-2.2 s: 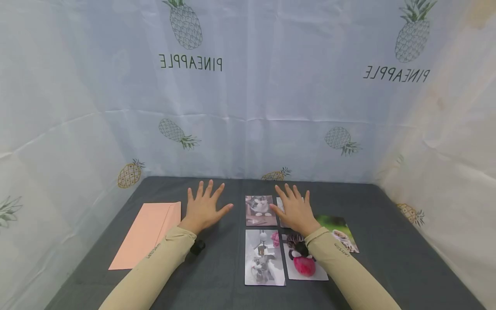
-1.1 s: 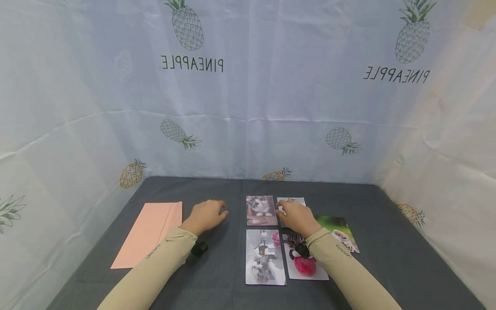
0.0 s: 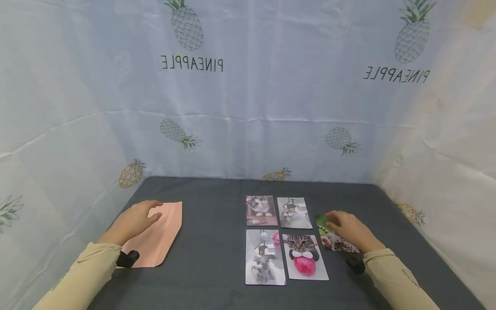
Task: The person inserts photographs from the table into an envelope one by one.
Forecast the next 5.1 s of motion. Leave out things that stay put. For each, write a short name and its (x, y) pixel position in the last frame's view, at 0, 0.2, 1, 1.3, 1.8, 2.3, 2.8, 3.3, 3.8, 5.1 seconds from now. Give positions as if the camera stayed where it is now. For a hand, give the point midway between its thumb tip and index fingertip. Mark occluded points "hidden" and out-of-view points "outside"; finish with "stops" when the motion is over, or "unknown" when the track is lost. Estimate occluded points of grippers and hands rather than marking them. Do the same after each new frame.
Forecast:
peach envelope: (155, 236) (155, 236) (154, 235) (154, 235) (157, 235) (171, 236) (190, 237) (209, 237) (221, 237) (224, 237)
left hand: (159, 213) (154, 220) (153, 238) (153, 238) (157, 238) (171, 239) (189, 240) (209, 239) (221, 239) (224, 239)
right hand: (327, 224) (330, 231) (332, 240) (332, 241) (332, 241) (331, 241) (331, 242) (331, 242) (331, 241) (331, 238)

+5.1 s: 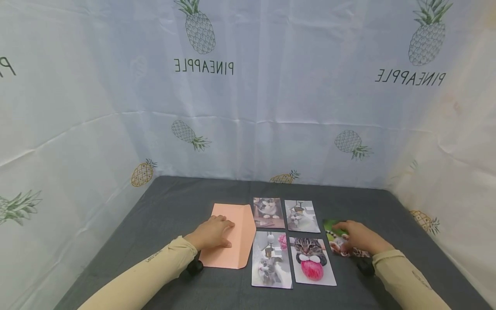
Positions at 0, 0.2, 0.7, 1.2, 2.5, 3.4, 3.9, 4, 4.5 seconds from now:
tiger cub photo with green background: (341, 239) (341, 239) (341, 239) (344, 238) (346, 229) (281, 219) (262, 230) (261, 230) (255, 230)
right hand: (340, 243) (342, 235) (353, 228) (350, 233) (354, 214) (291, 203) (269, 212) (268, 213) (261, 214)

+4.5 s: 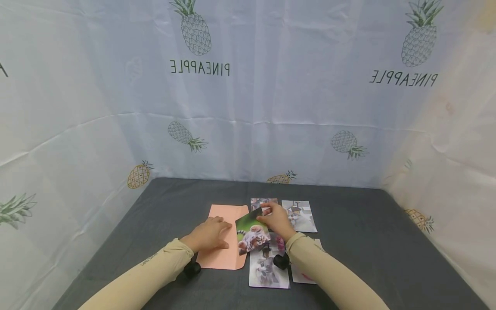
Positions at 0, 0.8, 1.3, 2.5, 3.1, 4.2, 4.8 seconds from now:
tiger cub photo with green background: (253, 231) (249, 232) (248, 232) (246, 234) (240, 234) (236, 238) (235, 239)
right hand: (259, 214) (254, 215) (251, 215) (253, 229) (245, 232) (236, 239) (236, 241)

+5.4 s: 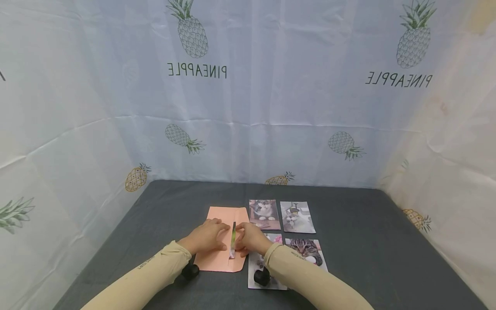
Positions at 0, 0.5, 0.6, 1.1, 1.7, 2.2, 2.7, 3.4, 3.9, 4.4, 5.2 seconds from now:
right hand: (234, 243) (233, 244) (233, 244) (232, 245) (233, 240) (267, 223) (312, 235) (318, 250) (317, 252) (319, 252) (320, 232)

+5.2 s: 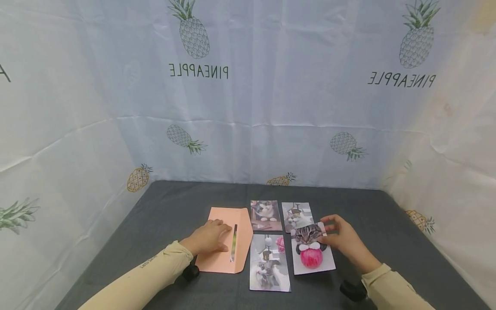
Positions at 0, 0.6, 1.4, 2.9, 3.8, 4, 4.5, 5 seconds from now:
tabby cat photo with pink ball: (312, 249) (283, 234) (253, 237) (247, 238) (246, 239) (245, 240) (241, 241) (239, 240)
right hand: (322, 233) (294, 217) (262, 221) (251, 223) (255, 233) (253, 234) (247, 235) (242, 237)

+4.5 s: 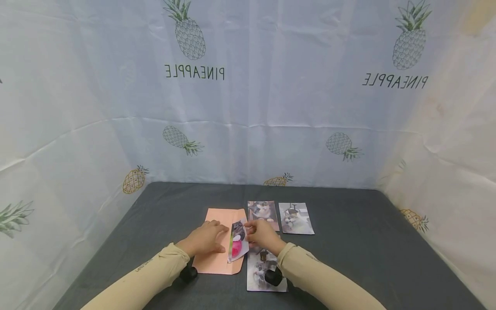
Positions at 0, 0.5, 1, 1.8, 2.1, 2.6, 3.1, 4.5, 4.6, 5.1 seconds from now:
right hand: (244, 236) (239, 238) (237, 240) (235, 241) (234, 241) (233, 243) (233, 244) (281, 243) stops

